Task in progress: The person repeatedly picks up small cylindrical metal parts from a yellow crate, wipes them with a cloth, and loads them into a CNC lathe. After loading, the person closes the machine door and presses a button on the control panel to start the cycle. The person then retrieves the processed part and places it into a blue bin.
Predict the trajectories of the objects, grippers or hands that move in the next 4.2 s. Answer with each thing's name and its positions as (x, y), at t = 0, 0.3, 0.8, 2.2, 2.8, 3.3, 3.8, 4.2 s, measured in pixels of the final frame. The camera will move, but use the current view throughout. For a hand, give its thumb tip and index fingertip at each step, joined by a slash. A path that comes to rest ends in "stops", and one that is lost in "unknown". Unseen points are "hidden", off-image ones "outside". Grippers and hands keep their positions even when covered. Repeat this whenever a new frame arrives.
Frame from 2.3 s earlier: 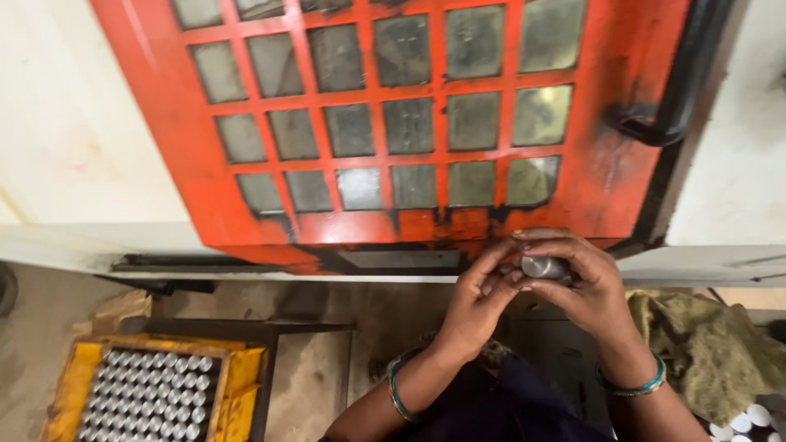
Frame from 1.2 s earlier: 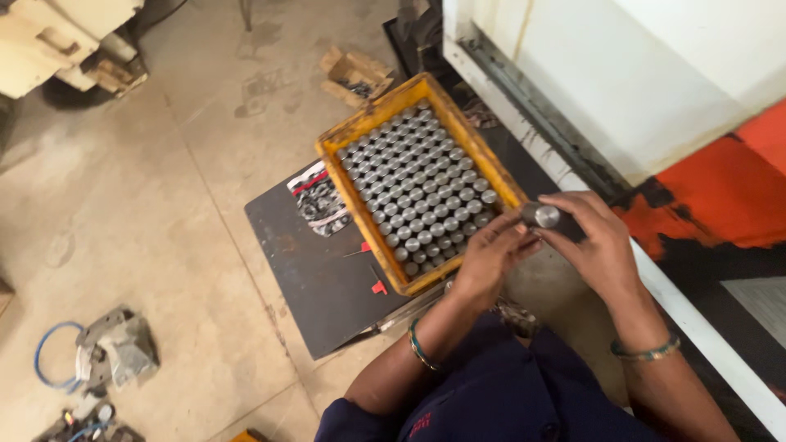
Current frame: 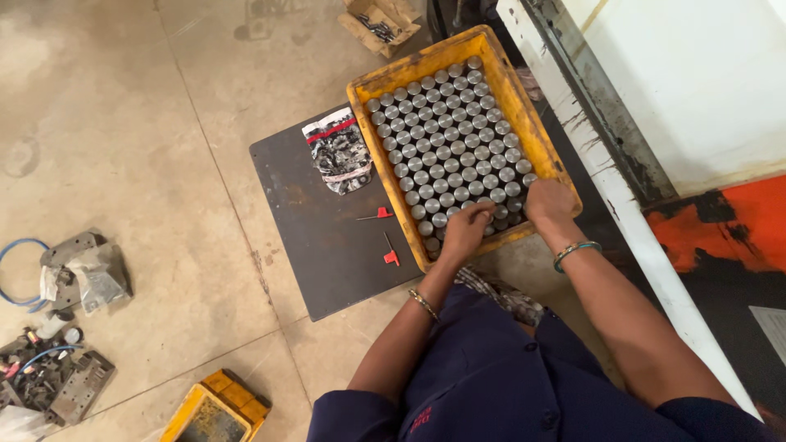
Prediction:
left hand: (486, 213)/(491, 205) (493, 215)/(498, 207) (496, 214)/(501, 204) (525, 217)/(527, 211) (530, 212)/(537, 205) outside outside outside
right hand: (536, 192)/(535, 192) (535, 194)/(534, 194) (535, 205)/(535, 207) (558, 188)/(544, 174) (715, 216)/(734, 187) outside outside outside

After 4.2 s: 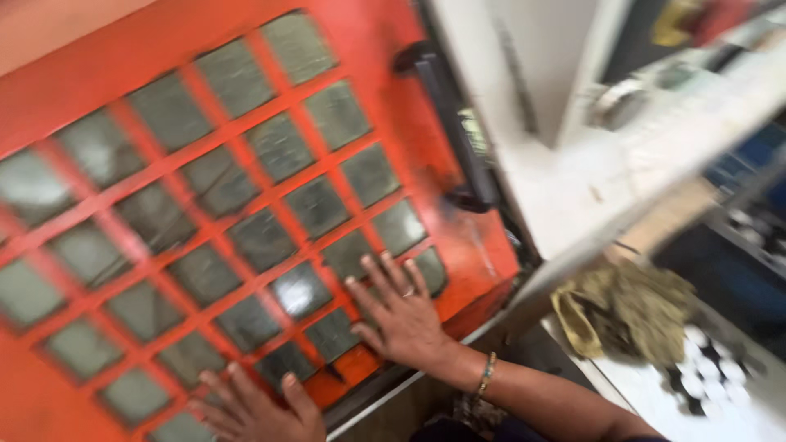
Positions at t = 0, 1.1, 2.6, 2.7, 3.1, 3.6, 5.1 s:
dirty olive cloth: (626, 312) (626, 312) (630, 332) (633, 339) (632, 327) (644, 322) (651, 343)
dark gray metal cylinder blank: hidden hidden hidden hidden (731, 367) (721, 333) (545, 305)
left hand: (287, 373)/(232, 362) (395, 341)/(382, 302) (629, 308)/(614, 307) (632, 309)/(615, 303) (631, 344)/(630, 302) (667, 327)/(671, 302) (497, 318)/(500, 298)
right hand: (354, 327)/(352, 277) (446, 334)/(459, 294) (628, 318)/(626, 316) (641, 327)/(646, 325) (716, 368)/(707, 357) (719, 346)/(730, 324) (546, 326)/(557, 291)

